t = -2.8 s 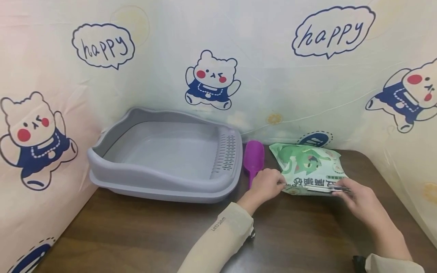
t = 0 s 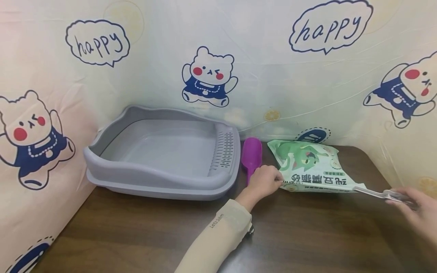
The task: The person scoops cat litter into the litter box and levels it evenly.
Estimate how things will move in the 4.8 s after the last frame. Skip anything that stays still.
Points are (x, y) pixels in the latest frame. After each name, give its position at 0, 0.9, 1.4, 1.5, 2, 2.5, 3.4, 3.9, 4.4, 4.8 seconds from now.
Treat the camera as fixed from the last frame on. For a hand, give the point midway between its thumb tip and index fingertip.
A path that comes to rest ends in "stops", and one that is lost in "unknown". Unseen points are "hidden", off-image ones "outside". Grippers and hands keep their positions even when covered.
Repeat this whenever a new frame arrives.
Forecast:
long white sealing clip: (384, 196) (362, 211) (366, 216) stops
left hand: (277, 183) (278, 183) (278, 183) (278, 183) (278, 184) (278, 184) (280, 182) (284, 183) (274, 183) (281, 192)
right hand: (381, 195) (359, 211) (363, 214) (361, 213) (359, 209) (363, 192) (334, 184) (335, 188) (331, 193) (329, 200)

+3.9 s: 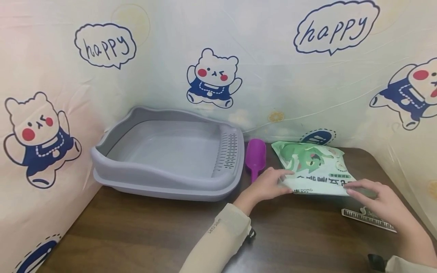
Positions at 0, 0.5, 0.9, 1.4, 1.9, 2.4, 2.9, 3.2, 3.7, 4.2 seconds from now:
left hand: (288, 185) (277, 184) (284, 193) (286, 186) (288, 179) (292, 175) (293, 199) (288, 199) (287, 169) (289, 174)
right hand: (341, 190) (336, 195) (334, 202) (328, 200) (330, 195) (336, 187) (341, 186) (347, 186) (340, 183) (335, 185)

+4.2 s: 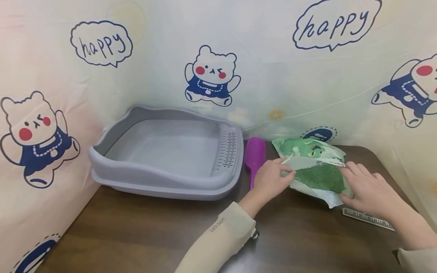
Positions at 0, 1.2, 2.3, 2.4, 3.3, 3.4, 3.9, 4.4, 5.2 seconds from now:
purple plastic scoop: (255, 162) (255, 162) (255, 162) (255, 162) (255, 162) (255, 162) (261, 163) (267, 150) (281, 154)
left hand: (288, 173) (289, 182) (258, 180) (256, 181) (251, 179) (251, 177) (251, 173) (253, 167) (254, 169)

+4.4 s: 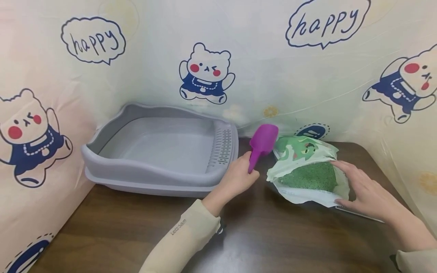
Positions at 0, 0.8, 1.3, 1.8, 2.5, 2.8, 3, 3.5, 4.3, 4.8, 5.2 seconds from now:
purple plastic scoop: (261, 146) (275, 150) (282, 159) (291, 175) (299, 187) (298, 185) (295, 183) (295, 182) (295, 181) (298, 179) (300, 178)
left hand: (248, 164) (248, 165) (251, 174) (257, 185) (269, 194) (269, 196) (268, 194) (270, 190) (273, 187) (277, 185) (279, 184)

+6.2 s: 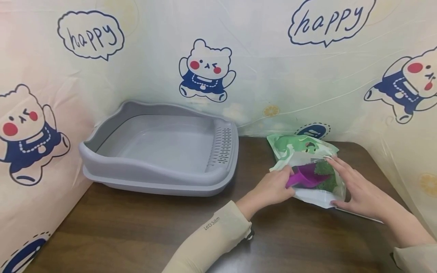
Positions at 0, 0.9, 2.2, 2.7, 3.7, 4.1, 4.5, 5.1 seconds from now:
purple plastic scoop: (305, 177) (306, 178) (306, 181) (303, 181) (301, 187) (300, 186) (299, 186) (293, 182)
left hand: (286, 184) (286, 186) (277, 188) (273, 189) (268, 192) (265, 192) (263, 192) (255, 189)

